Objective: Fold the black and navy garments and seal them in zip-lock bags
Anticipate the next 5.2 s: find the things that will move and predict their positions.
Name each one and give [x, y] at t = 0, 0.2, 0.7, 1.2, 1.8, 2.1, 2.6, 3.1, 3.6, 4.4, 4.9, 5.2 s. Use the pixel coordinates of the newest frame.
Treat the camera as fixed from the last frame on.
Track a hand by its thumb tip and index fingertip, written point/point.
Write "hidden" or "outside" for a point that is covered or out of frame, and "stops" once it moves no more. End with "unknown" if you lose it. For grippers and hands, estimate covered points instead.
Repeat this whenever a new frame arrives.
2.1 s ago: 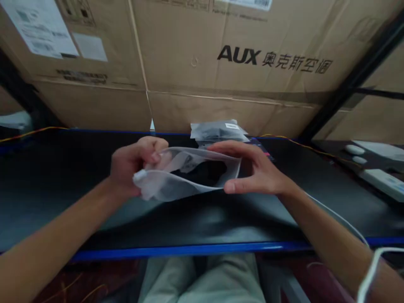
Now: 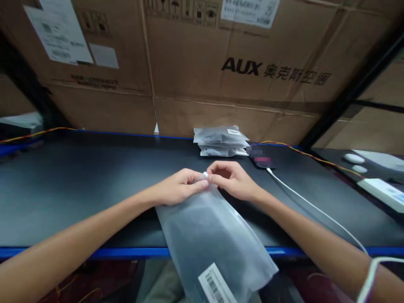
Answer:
frosted zip-lock bag with black garment: [208, 240] [208, 239] [182, 180] [199, 177] [198, 175] [196, 176] [197, 176] [196, 176] [196, 176] [198, 178] stops
left hand: [214, 185]/[205, 196] [211, 178]/[203, 191] [176, 145]/[170, 156] [198, 169]/[198, 148] [204, 180]/[205, 164] [203, 180]/[205, 164] [203, 180]/[204, 165] [204, 181]/[204, 166] [205, 183]/[204, 165] [200, 173]/[204, 166] [198, 179]/[198, 176] [198, 192]/[198, 168]
right hand: [206, 178]/[208, 179] [209, 182]/[213, 182] [220, 175]/[225, 180] [211, 168]/[208, 153] [194, 186]/[197, 161] [195, 186]/[196, 163] [195, 186]/[196, 164] [195, 186]/[195, 164] [193, 191]/[195, 164] [204, 178]/[198, 162] [208, 179]/[204, 176] [210, 187]/[204, 175]

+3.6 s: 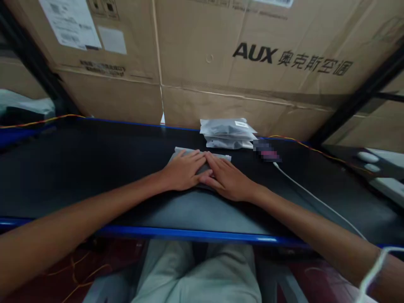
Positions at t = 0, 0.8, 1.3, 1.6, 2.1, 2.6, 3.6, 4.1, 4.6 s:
frosted zip-lock bag with black garment: [202, 167] [203, 168] [204, 169] [205, 169] [206, 167] [198, 187] [192, 194] [209, 161] [216, 176]
left hand: [211, 173]/[210, 157] [206, 163]/[210, 157] [204, 169]/[203, 166] [203, 181]/[204, 159] [204, 179]/[208, 160] [192, 137]/[193, 137] [197, 154]/[210, 160] [190, 134]/[189, 140] [210, 174]/[210, 156]
right hand: [199, 180]/[201, 155] [210, 168]/[204, 153] [213, 170]/[209, 167] [216, 177]/[209, 166] [216, 177]/[214, 171] [221, 164]/[214, 162] [209, 171]/[216, 173] [222, 149]/[226, 161] [211, 169]/[208, 154]

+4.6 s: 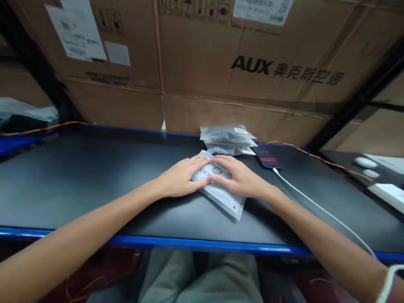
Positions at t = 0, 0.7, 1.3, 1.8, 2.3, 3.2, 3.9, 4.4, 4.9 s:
frosted zip-lock bag with black garment: [216, 183] [214, 181] [217, 183] [216, 120] [236, 129] [231, 128] [231, 128] [229, 129] [220, 136]
left hand: [210, 180]/[210, 162] [210, 181]/[207, 166] [209, 202]/[212, 165] [213, 130]/[209, 114] [239, 141]/[233, 123] [214, 178]/[218, 165] [217, 186]/[221, 164] [218, 184]/[219, 165] [211, 151]/[211, 152]
right hand: [211, 175]/[208, 160] [207, 192]/[203, 161] [223, 173]/[215, 163] [275, 121]/[268, 127] [229, 165]/[228, 171] [212, 182]/[208, 159] [216, 189]/[211, 160] [245, 144]/[240, 136] [232, 157]/[229, 133]

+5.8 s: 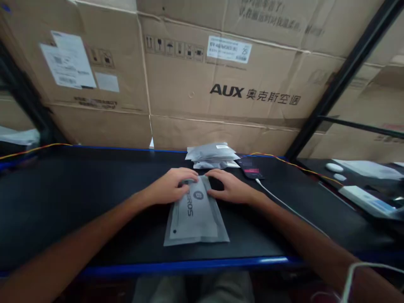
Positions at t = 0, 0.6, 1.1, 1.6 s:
left hand: [186, 186]/[199, 181] [202, 200]/[205, 188] [199, 197]/[201, 185] [199, 196]/[203, 183]
right hand: [208, 192]/[203, 178] [211, 195]/[208, 197] [216, 227]/[213, 228] [212, 197]/[213, 193]

